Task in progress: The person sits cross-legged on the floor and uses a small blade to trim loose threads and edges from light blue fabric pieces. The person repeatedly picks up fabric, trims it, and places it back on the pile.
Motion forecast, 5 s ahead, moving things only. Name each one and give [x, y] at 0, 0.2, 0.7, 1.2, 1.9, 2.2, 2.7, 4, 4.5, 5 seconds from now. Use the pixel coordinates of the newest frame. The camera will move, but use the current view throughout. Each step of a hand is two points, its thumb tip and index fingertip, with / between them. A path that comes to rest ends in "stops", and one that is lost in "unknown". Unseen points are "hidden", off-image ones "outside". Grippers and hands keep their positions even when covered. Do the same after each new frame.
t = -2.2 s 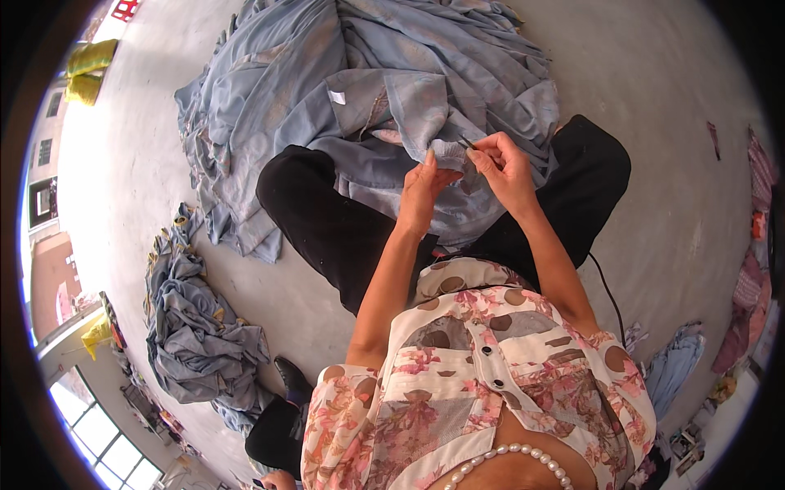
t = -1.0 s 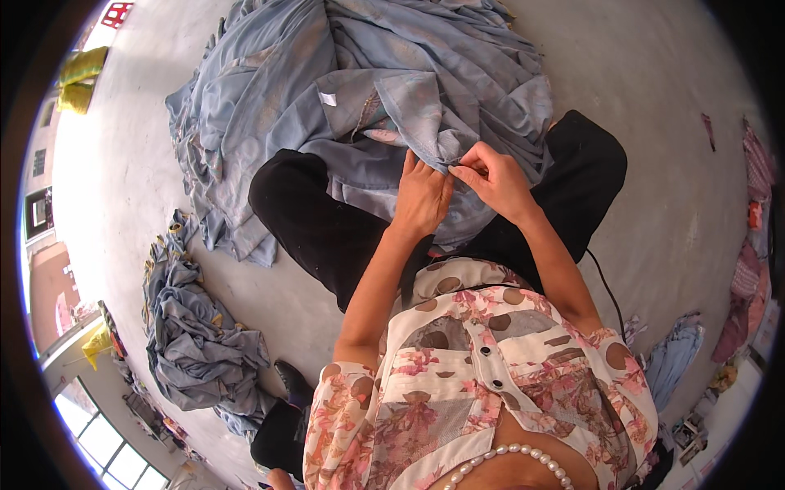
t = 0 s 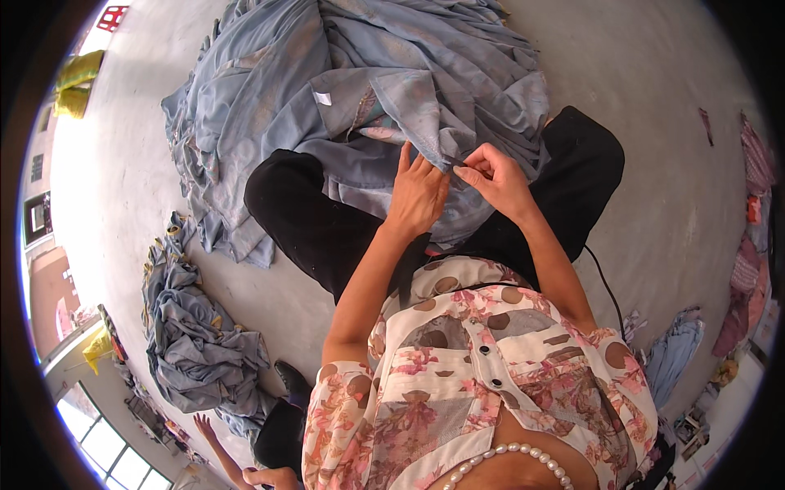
small thread snips: [461, 164] [468, 158] [467, 173] [491, 220] [487, 248] [498, 156] [496, 146] hidden [498, 146] [542, 121]
light blue fabric piece: [392, 110] [392, 110] [390, 121] [399, 115] [382, 117] [230, 98] [263, 83] stops
light blue fabric piece: hidden hidden hidden hidden hidden hidden [419, 148] [404, 150] [450, 127] [465, 148]
left hand: [446, 175]/[450, 158] [447, 185]/[451, 163] [448, 184]/[449, 187] [399, 132]/[399, 135] [413, 122]/[406, 114] [161, 139]/[174, 132] [305, 131]/[296, 127] [386, 165]/[395, 150] [472, 181]/[454, 145] [436, 179]/[415, 169]
right hand: [459, 170]/[470, 169] [463, 160]/[473, 159] [460, 179]/[470, 176] [495, 218]/[499, 214] [472, 256]/[483, 251] [479, 156]/[467, 166] [486, 145]/[491, 141] [455, 156]/[453, 158] [476, 145]/[477, 148] [532, 109]/[538, 102]

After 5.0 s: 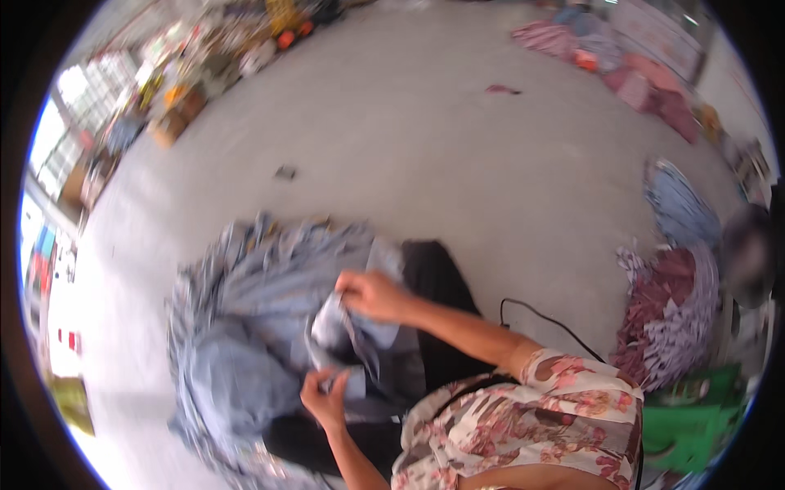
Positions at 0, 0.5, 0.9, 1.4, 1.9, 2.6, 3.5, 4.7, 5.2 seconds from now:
small thread snips: [356, 295] [357, 258] [331, 290] [299, 330] [303, 312] [373, 193] hidden [353, 373] [353, 371]
light blue fabric piece: [346, 343] [340, 367] [328, 382] [332, 379] [344, 371] [331, 329] [304, 350] [327, 371] [327, 370]
left hand: [346, 371]/[332, 374] [260, 411]/[263, 416] [240, 416]/[246, 414] [279, 382]/[284, 380] [343, 374]/[330, 369] [310, 370]/[318, 369] [363, 385]/[363, 379] [337, 394]/[333, 388] [348, 389]/[341, 382]
right hand: [341, 299]/[341, 292] [351, 275]/[351, 274] [358, 288]/[358, 286] [297, 352]/[291, 349] [298, 334]/[291, 333] [351, 205]/[349, 196] [229, 287]/[223, 283] [351, 381]/[354, 369] [352, 380]/[355, 367]

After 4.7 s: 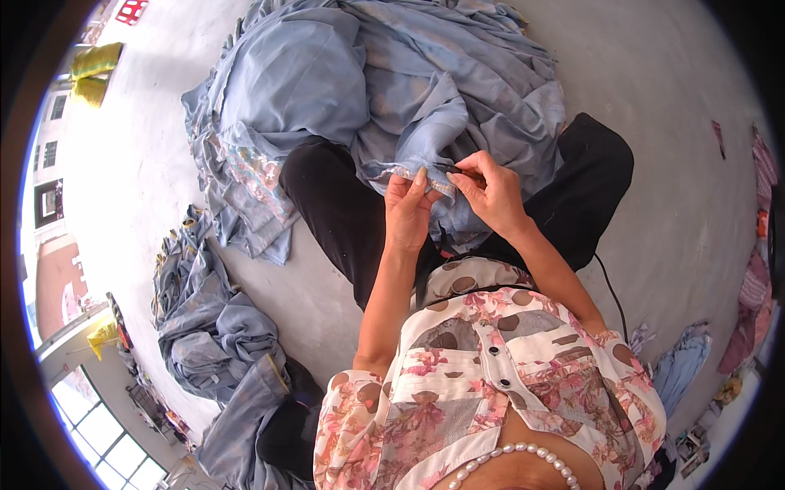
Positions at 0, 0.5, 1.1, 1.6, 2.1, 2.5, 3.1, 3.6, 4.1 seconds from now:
small thread snips: [461, 171] [464, 170] [472, 174] [473, 182] [471, 174] [475, 172] [558, 127] [620, 95] [680, 151]
light blue fabric piece: [427, 141] [429, 140] [429, 144] [429, 142] [428, 146] [428, 149] [455, 128] [490, 94] [500, 116]
left hand: [419, 175]/[421, 164] [438, 181]/[436, 167] [453, 192]/[451, 181] [442, 183]/[441, 169] [457, 191]/[453, 190] [455, 203]/[460, 200] [497, 224]/[512, 216] [433, 159]/[429, 151] [388, 159]/[390, 152]
right hand: [452, 177]/[464, 168] [455, 177]/[469, 168] [461, 175]/[470, 170] [465, 184]/[477, 176] [466, 180]/[475, 174] [470, 178]/[482, 171] [434, 195]/[441, 165] [590, 75]/[596, 95] [670, 124]/[665, 142]

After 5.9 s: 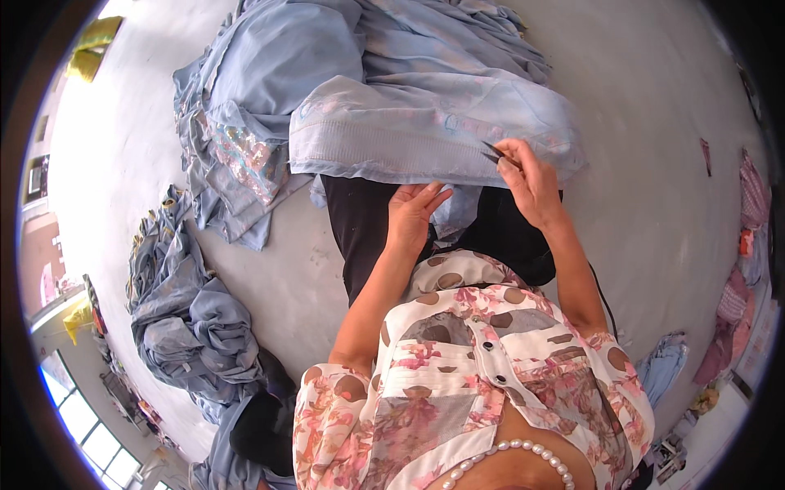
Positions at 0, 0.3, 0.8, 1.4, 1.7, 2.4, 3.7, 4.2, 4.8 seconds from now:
small thread snips: [497, 154] [490, 175] [475, 167] [470, 155] [464, 159] [414, 165] [414, 150] [404, 151] [526, 133]
light blue fabric piece: [429, 129] [434, 132] [432, 130] [421, 132] [415, 130] [407, 126] [404, 121] [402, 113] [410, 111]
left hand: [433, 183]/[433, 174] [434, 183]/[435, 175] [435, 183]/[437, 177] [441, 188]/[441, 179] [381, 172]/[390, 162] [366, 175]/[383, 171] [371, 173]/[387, 169] [376, 173]/[393, 173] [387, 154]/[398, 134]
right hand: [496, 167]/[501, 151] [486, 180]/[495, 169] [470, 177]/[483, 166] [464, 165]/[476, 155] [458, 171]/[470, 156] [407, 173]/[421, 165] [404, 159]/[419, 154] [396, 156]/[410, 147] [520, 135]/[515, 122]

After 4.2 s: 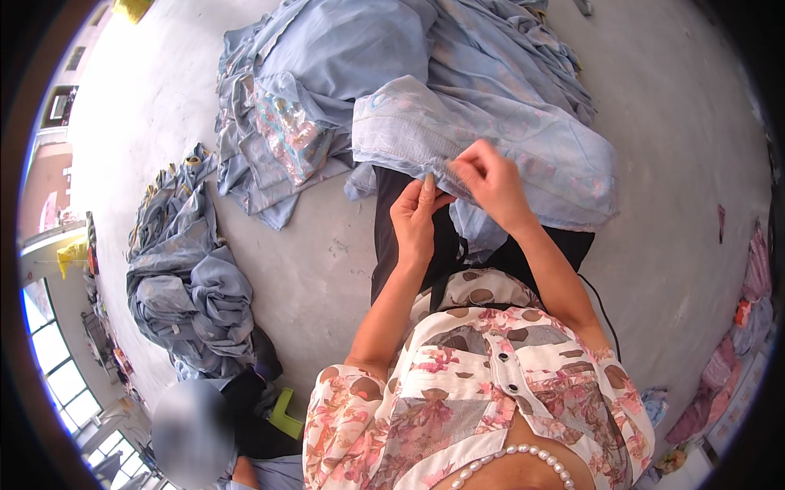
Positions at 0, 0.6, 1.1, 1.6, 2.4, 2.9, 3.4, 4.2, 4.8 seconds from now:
small thread snips: [459, 164] [569, 171] [620, 222] [636, 210] [492, 223] [538, 170] [532, 185] [522, 149] [510, 146]
light blue fabric piece: [472, 129] [469, 129] [526, 143] [507, 148] [479, 145] [372, 47] stops
light blue fabric piece: hidden hidden hidden hidden hidden [486, 146] [491, 185] [459, 168] [488, 184]
left hand: [428, 179]/[443, 182] [443, 163]/[453, 146] [476, 135]/[477, 133] [428, 151]/[431, 143] [498, 175]/[483, 155] [180, 142]/[182, 134] [464, 206]/[457, 176] [425, 156]/[443, 152] [472, 191]/[462, 144]
right hand: [452, 167]/[465, 161] [563, 171]/[561, 159] [612, 216]/[611, 209] [627, 204]/[625, 200] [480, 237]/[489, 230] [537, 159]/[528, 170] [518, 179]/[521, 190] [511, 154]/[499, 162] [487, 145]/[486, 156]

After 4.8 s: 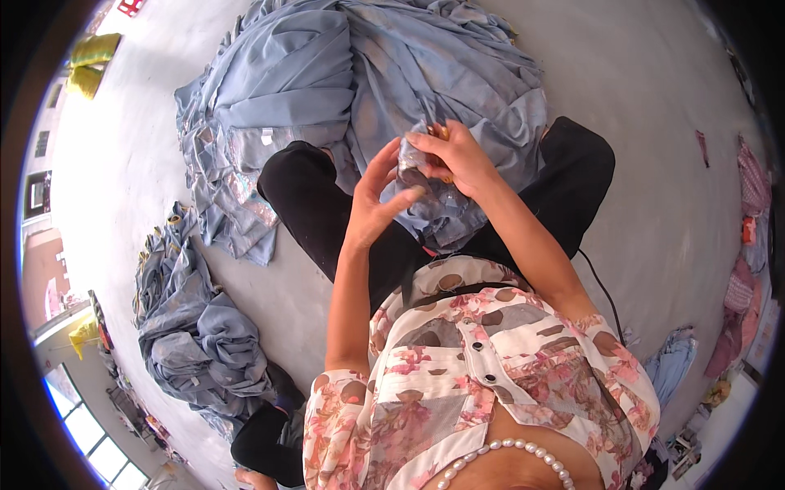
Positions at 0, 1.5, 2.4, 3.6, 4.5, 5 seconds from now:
small thread snips: [435, 130] [491, 71] [629, 100] [390, 128] [410, 124] [397, 135]
light blue fabric piece: [427, 171] [444, 135] [453, 96] [393, 146] stops
left hand: [412, 182]/[395, 141] [466, 42]/[485, 43] [324, 144]/[319, 133] [319, 149]/[335, 129] [330, 145]/[351, 126] [331, 144]/[352, 127]
right hand: [412, 135]/[417, 145] [462, 73]/[464, 75] [621, 82]/[619, 88] [384, 139]/[394, 123] [401, 128]/[410, 119] [394, 139]/[407, 126]

